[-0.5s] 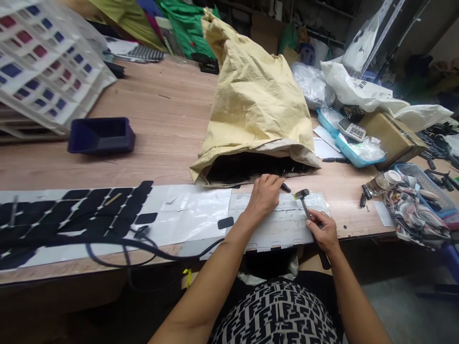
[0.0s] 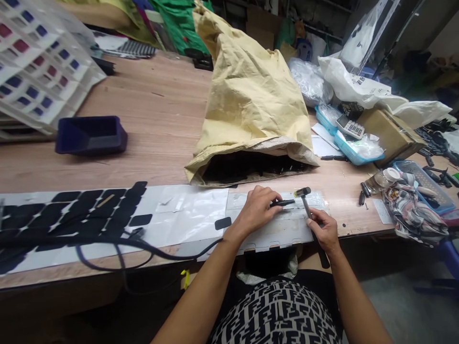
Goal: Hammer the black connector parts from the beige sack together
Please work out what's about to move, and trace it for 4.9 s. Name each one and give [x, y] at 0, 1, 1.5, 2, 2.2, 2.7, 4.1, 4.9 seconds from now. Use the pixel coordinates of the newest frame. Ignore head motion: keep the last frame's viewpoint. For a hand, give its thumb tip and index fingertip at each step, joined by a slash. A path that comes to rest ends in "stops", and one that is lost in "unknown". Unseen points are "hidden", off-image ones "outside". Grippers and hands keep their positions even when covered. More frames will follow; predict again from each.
small hammer with yellow tip: [309, 212] [299, 222] [307, 210] [304, 212] [304, 213] [304, 214] [301, 220] [301, 217]
left hand: [281, 206]/[282, 202] [281, 215]/[282, 210] [282, 215]/[282, 210] [281, 258]/[284, 241] [262, 197]/[263, 187] [251, 180]/[246, 172] [281, 214]/[284, 210] [280, 213]/[281, 198]
right hand: [309, 219]/[306, 209] [302, 231]/[296, 219] [306, 218]/[304, 209] [305, 218]/[302, 208] [304, 219]/[302, 208] [304, 219]/[302, 208] [304, 230]/[299, 218] [303, 225]/[298, 214]

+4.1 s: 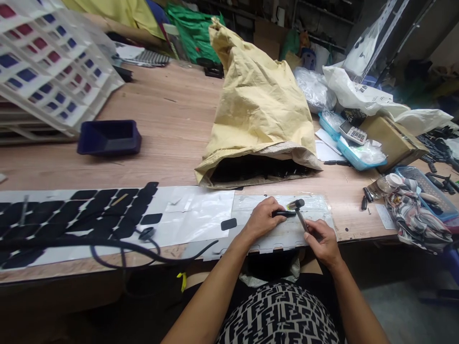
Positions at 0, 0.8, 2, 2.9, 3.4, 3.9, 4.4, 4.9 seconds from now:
left hand: [284, 217]/[287, 213] [283, 216]/[284, 201] [262, 171]/[253, 170] [282, 215]/[283, 211] [282, 212]/[286, 209] [282, 213]/[286, 209] [283, 216]/[286, 214] [286, 258]/[287, 247]
right hand: [306, 234]/[301, 221] [306, 228]/[301, 217] [309, 224]/[305, 213] [309, 225]/[306, 214] [310, 231]/[305, 219] [306, 232]/[300, 221] [308, 224]/[305, 214] [307, 226]/[303, 215]

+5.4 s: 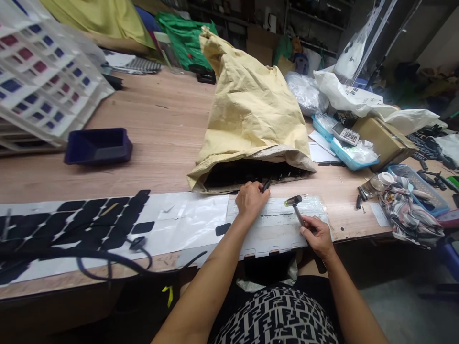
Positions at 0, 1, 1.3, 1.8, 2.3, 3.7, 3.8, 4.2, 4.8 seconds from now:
small hammer with yellow tip: [301, 221] [296, 227] [293, 226] [299, 220] [297, 221] [297, 223] [296, 223] [294, 226] [297, 219]
black connector part: [265, 185] [274, 216] [274, 217] [277, 223] hidden hidden hidden hidden hidden
left hand: [267, 189]/[264, 190] [274, 219]/[276, 215] [274, 220]/[275, 216] [274, 227]/[276, 223] [278, 259]/[283, 248] [273, 220]/[273, 216] stops
right hand: [302, 228]/[298, 217] [302, 234]/[295, 224] [297, 234]/[290, 223] [299, 228]/[295, 217] [298, 230]/[294, 219] [299, 232]/[295, 221] [299, 232]/[295, 222] [297, 234]/[292, 223] [299, 226]/[294, 216]

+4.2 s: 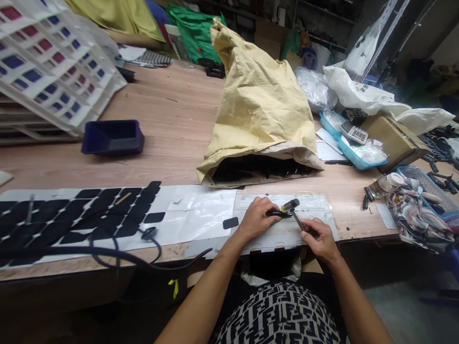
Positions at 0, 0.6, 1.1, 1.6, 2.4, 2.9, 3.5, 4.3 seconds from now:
small hammer with yellow tip: [300, 224] [302, 217] [305, 216] [304, 217] [307, 216] [307, 217] [298, 221] [307, 212]
black connector part: hidden hidden hidden hidden [273, 201] [278, 211] stops
left hand: [278, 217]/[280, 212] [278, 217]/[278, 212] [278, 265]/[282, 259] [235, 181]/[235, 175] [273, 202]/[273, 201] [275, 214]/[275, 207] stops
right hand: [303, 233]/[297, 221] [304, 224]/[300, 214] [306, 223]/[303, 213] [305, 224]/[302, 213] [307, 223]/[304, 212] [307, 223]/[304, 213] [301, 229]/[295, 218] [306, 218]/[303, 209]

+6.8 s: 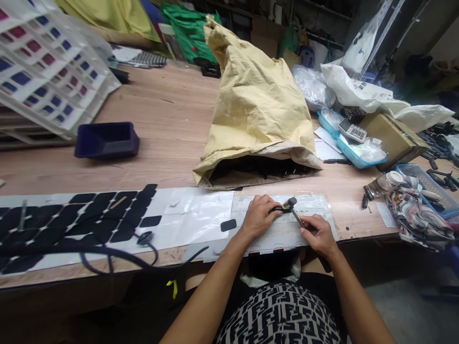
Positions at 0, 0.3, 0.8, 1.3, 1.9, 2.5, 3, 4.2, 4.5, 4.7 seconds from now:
small hammer with yellow tip: [299, 221] [299, 219] [306, 215] [305, 215] [304, 215] [305, 214] [303, 217] [299, 218] [308, 215] [306, 215]
black connector part: hidden hidden hidden hidden hidden [273, 197] [281, 211] [281, 208] [286, 230] hidden
left hand: [280, 211]/[283, 207] [280, 211]/[282, 208] [280, 212]/[282, 208] [282, 268]/[287, 257] [248, 169]/[243, 165] [272, 199]/[274, 194] [280, 213]/[282, 209] [278, 210]/[282, 207] [280, 231]/[285, 228] [279, 260]/[285, 256]

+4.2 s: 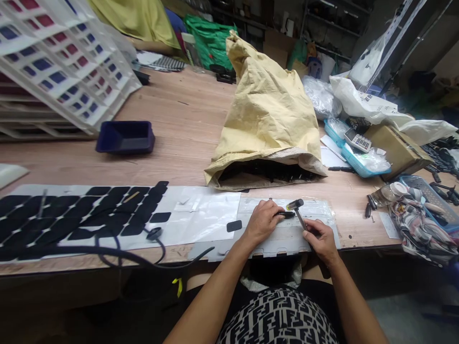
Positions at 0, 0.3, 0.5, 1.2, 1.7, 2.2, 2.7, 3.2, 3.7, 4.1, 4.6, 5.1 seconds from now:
small hammer with yellow tip: [303, 224] [311, 221] [309, 222] [307, 222] [310, 222] [305, 230] [304, 229] [311, 222] [312, 223] [312, 224] [311, 225] [315, 224]
black connector part: [285, 213] [289, 236] hidden hidden hidden hidden hidden hidden hidden hidden hidden hidden
left hand: [282, 215]/[286, 213] [284, 236]/[289, 234] [281, 265]/[287, 261] [279, 171]/[268, 174] [279, 217]/[281, 213] [280, 222]/[283, 217] [281, 222]/[284, 217] [281, 222]/[284, 218] [280, 269]/[284, 265] [276, 194]/[273, 192] [272, 178]/[262, 175] [284, 220]/[285, 217]
right hand: [305, 232]/[300, 221] [310, 227]/[307, 217] [308, 229]/[306, 218] [307, 229]/[304, 219] [309, 229]/[307, 217] [309, 240]/[304, 228] [307, 239]/[301, 227] [311, 230]/[309, 219] stops

